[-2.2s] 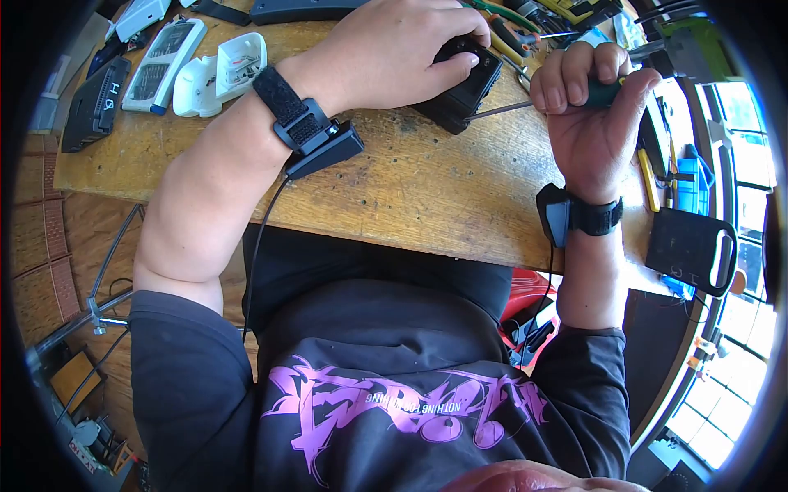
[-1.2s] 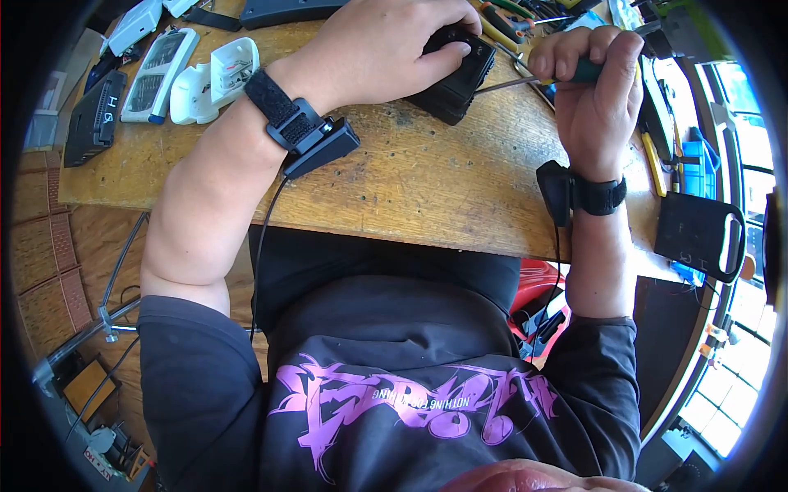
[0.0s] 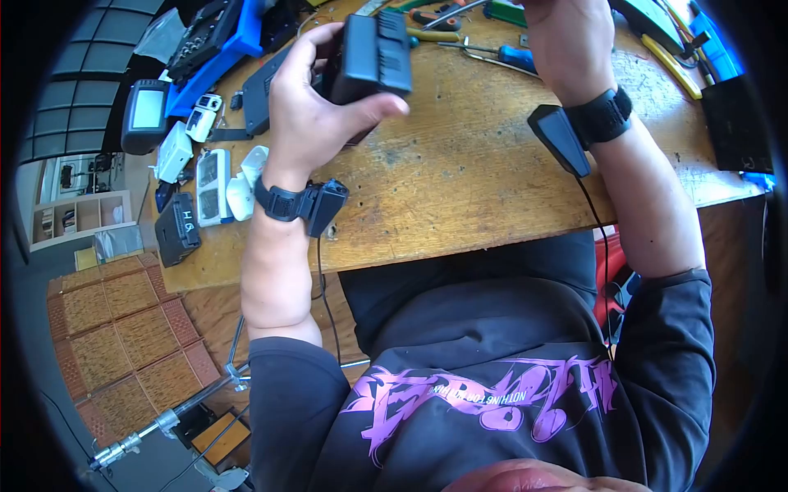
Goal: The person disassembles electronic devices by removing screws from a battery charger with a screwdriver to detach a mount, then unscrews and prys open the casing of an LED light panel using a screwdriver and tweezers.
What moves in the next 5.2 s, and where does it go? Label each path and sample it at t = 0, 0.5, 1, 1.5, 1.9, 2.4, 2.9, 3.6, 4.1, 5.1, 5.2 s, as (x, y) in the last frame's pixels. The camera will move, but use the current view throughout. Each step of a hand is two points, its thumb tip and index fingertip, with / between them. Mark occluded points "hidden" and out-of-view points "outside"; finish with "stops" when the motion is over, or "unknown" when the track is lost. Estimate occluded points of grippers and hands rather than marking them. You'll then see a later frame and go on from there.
black LED light panel: (366, 68) (340, 76) (335, 73) (379, 95) (375, 145) (389, 118) (381, 116) (380, 121) (376, 111) (385, 127) (384, 128)
green and yellow screwdriver: (473, 5) outside outside outside (482, 22) (466, 56) (471, 53) (465, 63) (463, 66) (476, 69) (476, 69)
left hand: (404, 112)/(356, 34) (245, 55)/(346, 23) (358, 82)/(348, 40) (409, 121)/(371, 62) (377, 101)/(352, 91) (340, 78)/(337, 68) (307, 79)/(309, 68) (373, 139)/(380, 64) (405, 125)/(364, 68) (390, 91)/(360, 88) (389, 90)/(359, 87)
right hand: outside outside outside outside outside outside/(467, 9) outside/(470, 7) outside/(463, 15) outside/(464, 20) outside/(480, 23) outside/(482, 24)

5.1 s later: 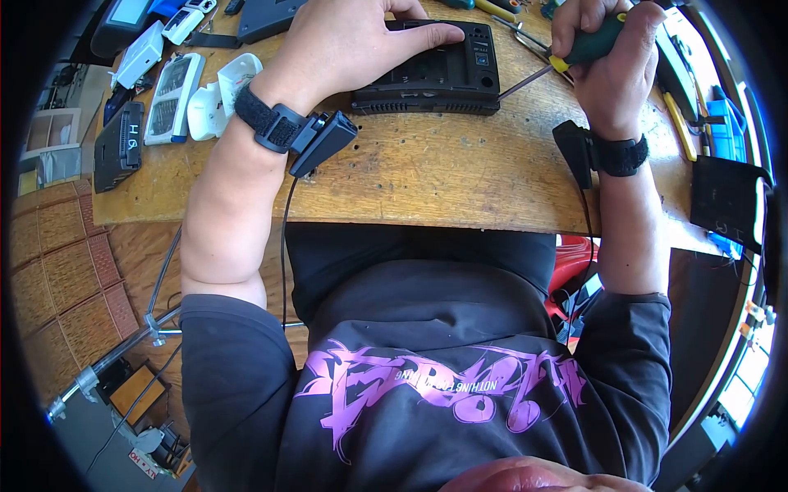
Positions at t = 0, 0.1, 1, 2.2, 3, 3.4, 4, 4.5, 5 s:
green and yellow screwdriver: (569, 58) (568, 57) (568, 57) (564, 57) (562, 58) (548, 73) (542, 74) (533, 73) (526, 76)
left hand: (457, 35)/(416, 20) (456, 34)/(415, 19) (457, 35)/(409, 25) (458, 35)/(410, 32) (456, 34)/(407, 31) (454, 36)/(405, 36) (453, 37)/(404, 38) stops
right hand: (669, 22)/(590, 24) (670, 22)/(592, 26) (674, 13)/(592, 21) (663, 10)/(588, 18) (657, 17)/(586, 23) (654, 29)/(587, 42) (614, 7)/(559, 35) (578, 3)/(539, 37) (541, 10)/(531, 37)

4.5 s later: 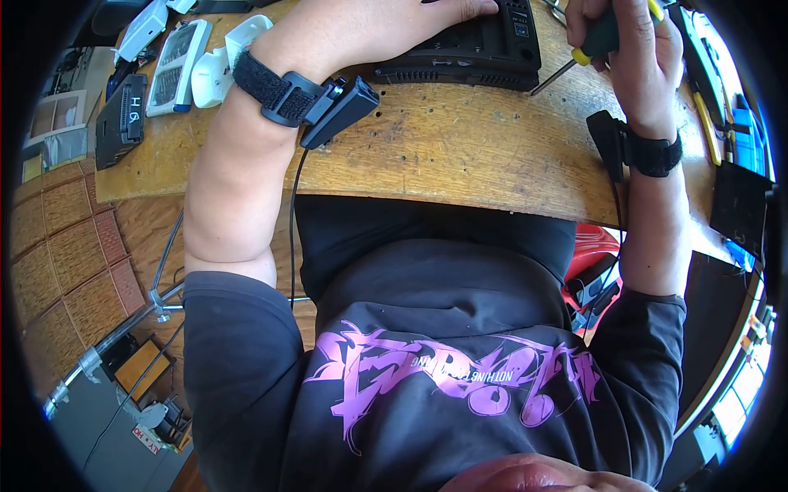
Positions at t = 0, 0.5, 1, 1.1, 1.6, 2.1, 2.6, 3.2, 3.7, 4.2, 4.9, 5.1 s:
green and yellow screwdriver: (589, 49) (582, 51) (570, 50) (563, 50) (560, 50) (560, 50) (561, 47) (571, 38) (596, 37) (624, 39) (629, 44) (629, 45)
left hand: (492, 4)/outside (488, 6)/(432, 2) (480, 11)/(437, 5) (481, 11)/(439, 5) (479, 12)/(441, 5) (481, 12)/(444, 5) (483, 11)/(440, 6) (481, 9)/outside (480, 10)/outside (481, 11)/outside unknown
right hand: outside/(594, 13) outside/(586, 12) outside/(565, 24) (541, 9)/(558, 30) (528, 19)/(548, 35) (527, 15)/(546, 32) outside/(543, 14) outside/(554, 2) outside/(570, 6) unknown

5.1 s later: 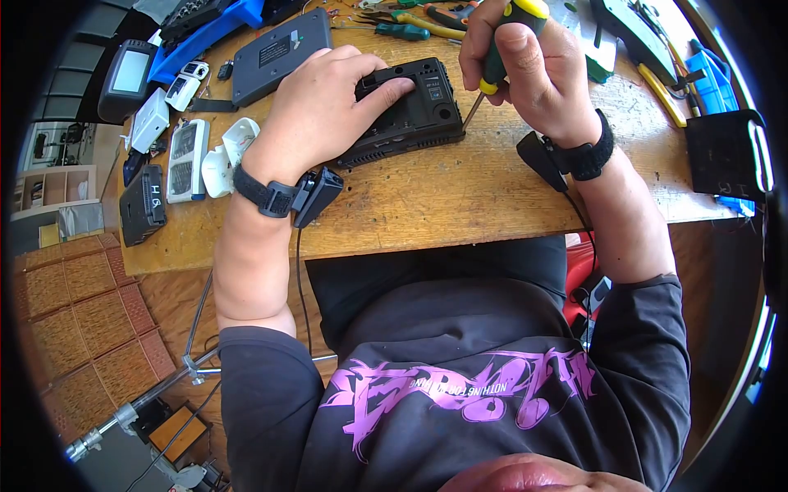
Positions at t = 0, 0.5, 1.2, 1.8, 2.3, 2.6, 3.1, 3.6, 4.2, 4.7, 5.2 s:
black LED light panel: (395, 118) (394, 117) (393, 116) (395, 120) (396, 121) (397, 122) (397, 125) (397, 129) (399, 135) stops
green and yellow screwdriver: (491, 77) (485, 74) (480, 72) (473, 78) (469, 80) (468, 59) (457, 76) (455, 80) hidden hidden hidden
left hand: (400, 85)/(379, 71) (399, 85)/(377, 70) (399, 87)/(377, 72) (399, 90)/(379, 74) (400, 89)/(379, 73) (397, 89)/(382, 72) (400, 91)/(381, 81) (397, 93)/(381, 83) (397, 95)/(374, 86) stops
right hand: (505, 25)/(483, 43) (486, 15)/(469, 39) (474, 22)/(456, 44) (454, 42)/(449, 56) (448, 53)/(444, 60) (437, 75)/(441, 72) (425, 99)/(436, 92) (424, 106)/(434, 94) (426, 113)/(436, 95) (429, 115)/(439, 92) (418, 113)/(440, 100)

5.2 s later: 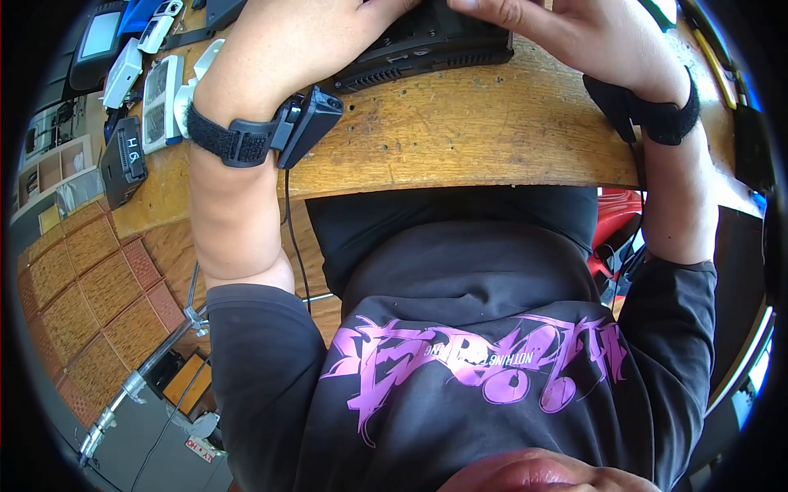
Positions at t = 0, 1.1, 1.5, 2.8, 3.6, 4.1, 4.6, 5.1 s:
black LED light panel: (424, 38) (422, 31) (422, 30) (412, 26) (413, 28) (413, 27) (422, 33) (422, 37)
right hand: outside (519, 13)/outside unknown

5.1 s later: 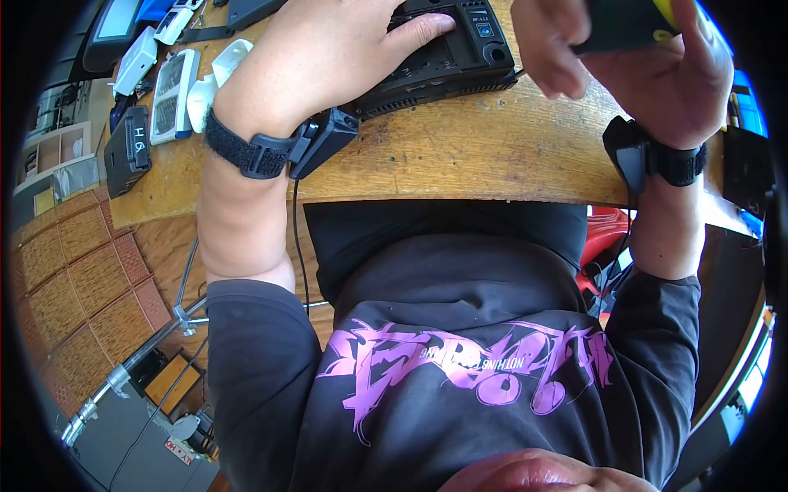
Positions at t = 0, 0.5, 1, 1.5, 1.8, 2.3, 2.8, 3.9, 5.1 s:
green and yellow screwdriver: (598, 27) (608, 16) (616, 25) (609, 14) (634, 21) (626, 21) (626, 11) (611, 1) outside

